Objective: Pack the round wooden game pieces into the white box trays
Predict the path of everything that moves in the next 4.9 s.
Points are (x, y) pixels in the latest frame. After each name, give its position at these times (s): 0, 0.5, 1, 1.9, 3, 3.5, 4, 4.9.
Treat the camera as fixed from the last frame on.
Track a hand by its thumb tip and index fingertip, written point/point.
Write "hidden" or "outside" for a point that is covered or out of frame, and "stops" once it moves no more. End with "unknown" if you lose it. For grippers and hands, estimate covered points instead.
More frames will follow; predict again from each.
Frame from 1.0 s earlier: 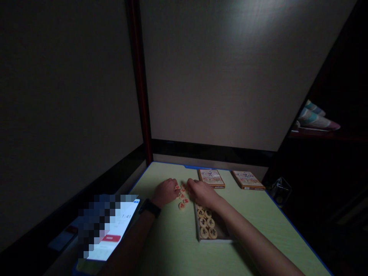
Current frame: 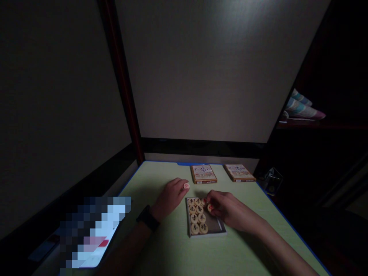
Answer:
round wooden piece with red character: (186, 186) (194, 192) (199, 196) (204, 198) (206, 210) stops
left hand: (187, 187)/(190, 185) (194, 197)/(195, 193) (203, 196)/(199, 194) (201, 192)/(200, 187) (182, 184)/(185, 181) (165, 190)/(167, 187) (169, 195)/(171, 191) (172, 193)/(173, 190)
right hand: (216, 212)/(208, 207) (212, 207)/(207, 206) (210, 194)/(203, 188) (207, 201)/(201, 198) (212, 213)/(205, 211) (213, 202)/(208, 205) (217, 195)/(211, 196) (181, 185)/(175, 186)

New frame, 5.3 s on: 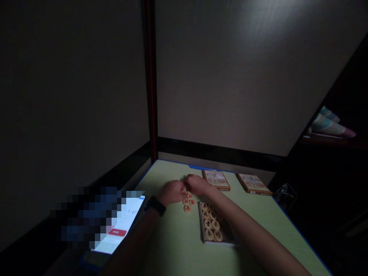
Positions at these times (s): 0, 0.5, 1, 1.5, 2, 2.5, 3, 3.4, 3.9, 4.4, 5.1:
round wooden piece with red character: (186, 184) (195, 183) (206, 191) (221, 200) (225, 213) hidden hidden hidden hidden hidden hidden
round wooden piece with red character: (183, 188) (188, 185) (205, 203) (206, 198) (203, 194) (205, 196) (208, 203) (210, 211) (225, 216) stops
left hand: (183, 194)/(183, 194) (191, 187)/(188, 185) (206, 208)/(207, 199) (213, 203)/(212, 197) (211, 202)/(207, 197) (211, 203)/(207, 199) (213, 207)/(213, 204) (216, 216)/(215, 208) (196, 179)/(194, 180) (193, 178)/(190, 178) (186, 190)/(187, 189)
right hand: (188, 187)/(186, 188) (195, 185)/(192, 185) (207, 207)/(204, 201) (218, 207)/(220, 204) (229, 223)/(226, 220) (230, 219)/(226, 217) (222, 210)/(216, 200) (215, 214)/(209, 207) (231, 221)/(225, 220) (232, 222)/(220, 216) (228, 211)/(223, 212)

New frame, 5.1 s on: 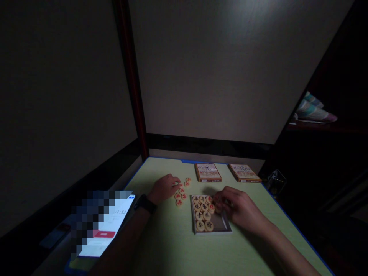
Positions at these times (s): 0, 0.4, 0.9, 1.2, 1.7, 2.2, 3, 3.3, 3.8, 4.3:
left hand: (179, 185)/(180, 184) (178, 188)/(183, 182) (179, 186)/(181, 186) (178, 184)/(181, 183) (173, 185)/(175, 185) (171, 197)/(176, 193) (173, 183)/(177, 183) (177, 185)/(182, 182) (178, 184)/(181, 186) (175, 184)/(179, 185)
right hand: (219, 201)/(214, 202) (219, 197)/(216, 201) (215, 193)/(212, 196) (198, 184)/(188, 182) (190, 182)/(187, 185) (191, 185)/(185, 188) (192, 182)/(190, 184) (194, 185)/(191, 187) (192, 185)/(184, 185) (186, 186)/(185, 188)

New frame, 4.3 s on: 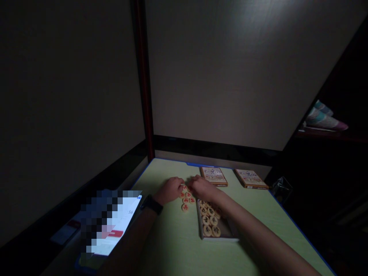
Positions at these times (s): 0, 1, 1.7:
left hand: (181, 186)/(184, 187) (175, 185)/(179, 188) (177, 201)/(185, 195)
right hand: (191, 189)/(190, 191) (187, 194)/(183, 196) (197, 186)/(194, 188)

